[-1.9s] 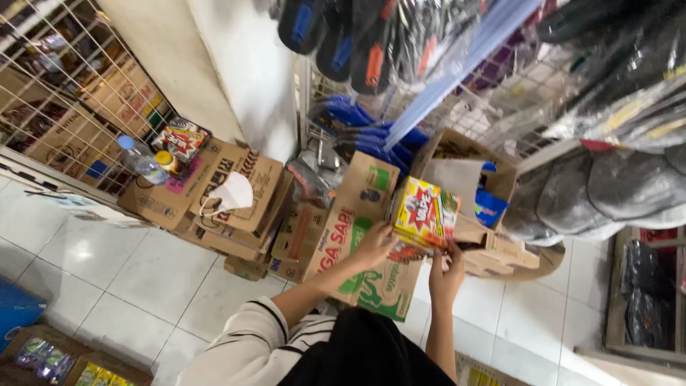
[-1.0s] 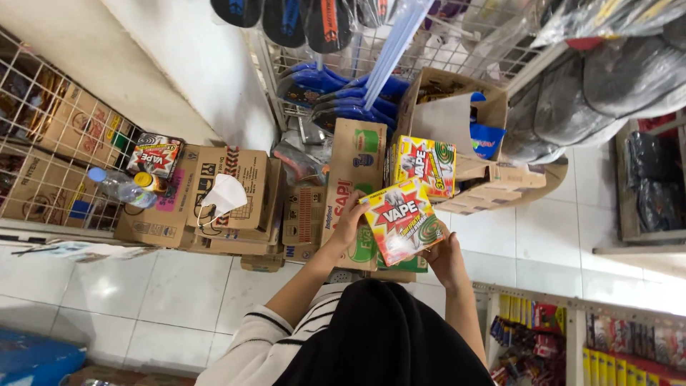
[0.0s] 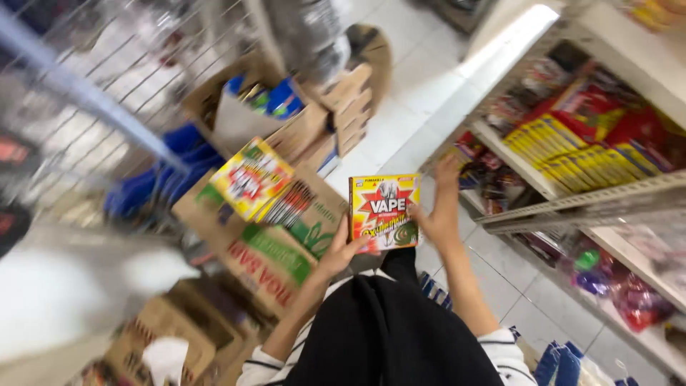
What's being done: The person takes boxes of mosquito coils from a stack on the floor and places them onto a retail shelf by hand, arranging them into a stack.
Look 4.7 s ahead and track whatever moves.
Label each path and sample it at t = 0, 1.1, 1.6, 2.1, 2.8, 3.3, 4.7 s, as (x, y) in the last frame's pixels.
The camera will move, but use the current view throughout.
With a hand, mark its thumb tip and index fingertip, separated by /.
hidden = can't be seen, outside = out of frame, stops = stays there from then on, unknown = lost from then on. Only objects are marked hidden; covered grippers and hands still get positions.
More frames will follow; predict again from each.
yellow VAPE mosquito coil box: (385, 212) outside hidden hidden hidden hidden hidden
yellow VAPE mosquito coil box: (252, 178) (252, 178) (252, 178) (252, 178) (252, 178) (282, 168) (323, 177)
left hand: (367, 236)/(359, 203) outside unknown
right hand: (412, 205)/(439, 166) outside unknown

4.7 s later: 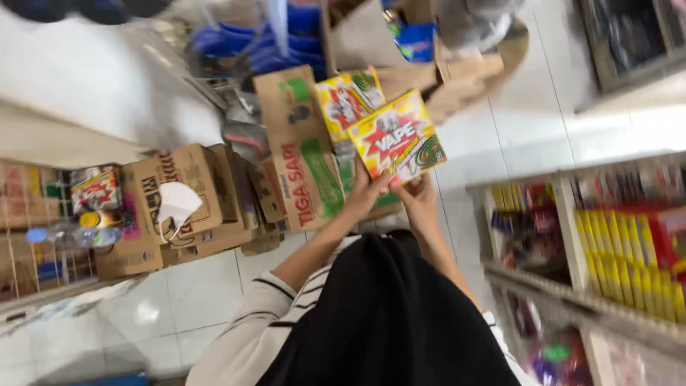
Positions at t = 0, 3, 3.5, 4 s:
right hand: (397, 185)/(415, 164) outside outside outside

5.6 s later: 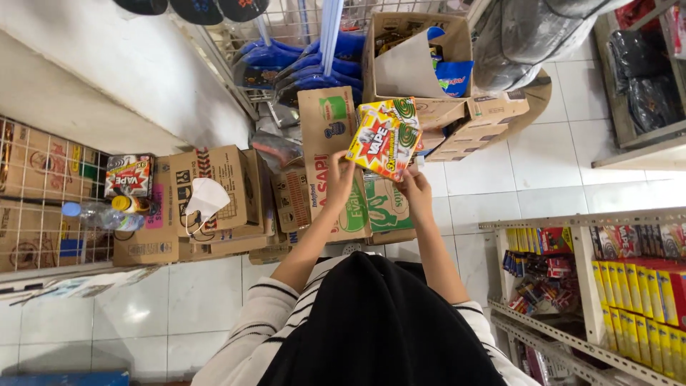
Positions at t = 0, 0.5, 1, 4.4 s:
yellow VAPE mosquito coil box: (384, 144) (361, 157) (417, 167) hidden
left hand: (354, 162)/(348, 152) (358, 180)/(347, 160) (388, 187)/(390, 167) outside
right hand: (407, 172)/(403, 172) (373, 194)/(370, 190) (409, 194)/(439, 165) outside

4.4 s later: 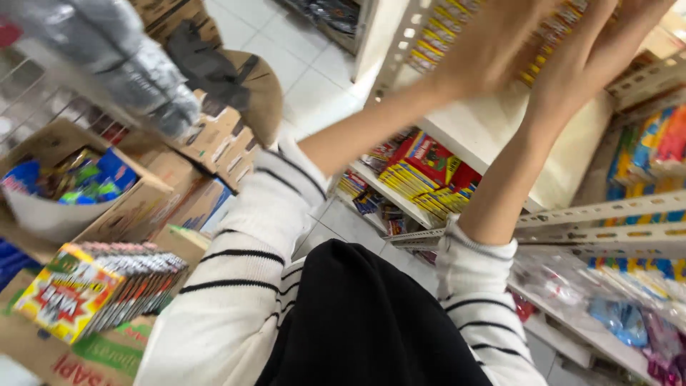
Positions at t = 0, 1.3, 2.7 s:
yellow VAPE mosquito coil box: (62, 294) (104, 245) (297, 217)
left hand: (540, 37)/outside (111, 282)/(108, 278) (275, 234)/(277, 212)
right hand: outside (131, 257)/(130, 232) (288, 234)/(296, 202)

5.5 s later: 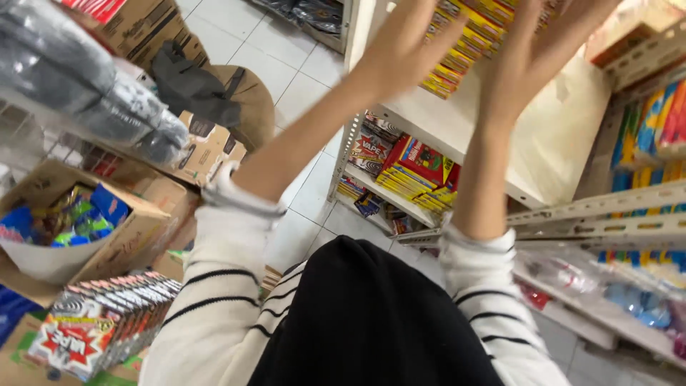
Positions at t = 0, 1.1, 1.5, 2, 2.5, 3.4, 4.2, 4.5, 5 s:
white VAPE mosquito coil box: (73, 337) (73, 337) (159, 232) (162, 240) (173, 279) (189, 294) (230, 294) (283, 286) (349, 233)
left hand: (448, 41)/outside (112, 338)/(97, 339) (122, 323)/(120, 319) (124, 325)/(130, 314) (96, 379)/(99, 373) (110, 380)/(135, 353) (169, 339)/(182, 317) (246, 308)/(254, 286) (332, 234)/(344, 222)
right hand: (504, 2)/outside (130, 305)/(124, 280) (128, 304)/(134, 289) (134, 279)/(130, 265) (161, 320)/(161, 312) (140, 336)/(139, 319) outside/(147, 346) (240, 341)/(241, 302) (450, 232)/(451, 214)

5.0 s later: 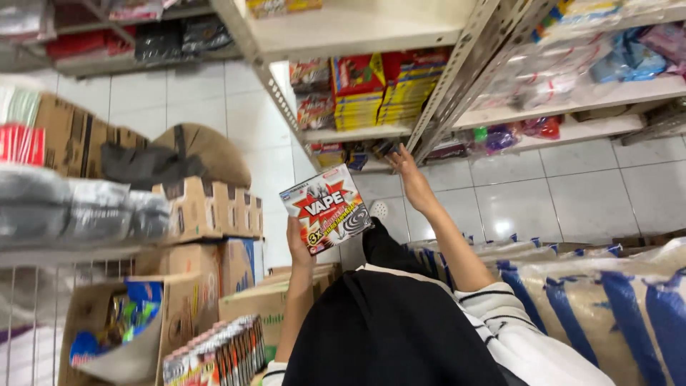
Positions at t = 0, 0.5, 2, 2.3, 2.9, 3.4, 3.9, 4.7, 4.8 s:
white VAPE mosquito coil box: (326, 209) (377, 46) outside outside outside hidden hidden hidden hidden
white VAPE mosquito coil box: (193, 372) (193, 372) (193, 372) (193, 372) (193, 372) (193, 372) (145, 379) outside outside
left hand: (292, 216)/(302, 200) (353, 52)/(338, 36) outside outside (307, 150)/(292, 134) (219, 322)/(195, 335) (220, 319)/(194, 328) (261, 331)/(251, 329) (255, 347)/(247, 336)
right hand: (404, 162)/(402, 145) (404, 52)/(413, 28) outside outside (490, 5)/outside (259, 226)/(245, 213) (208, 291)/(198, 279) (264, 326)/(276, 323) (272, 328)/(278, 321)

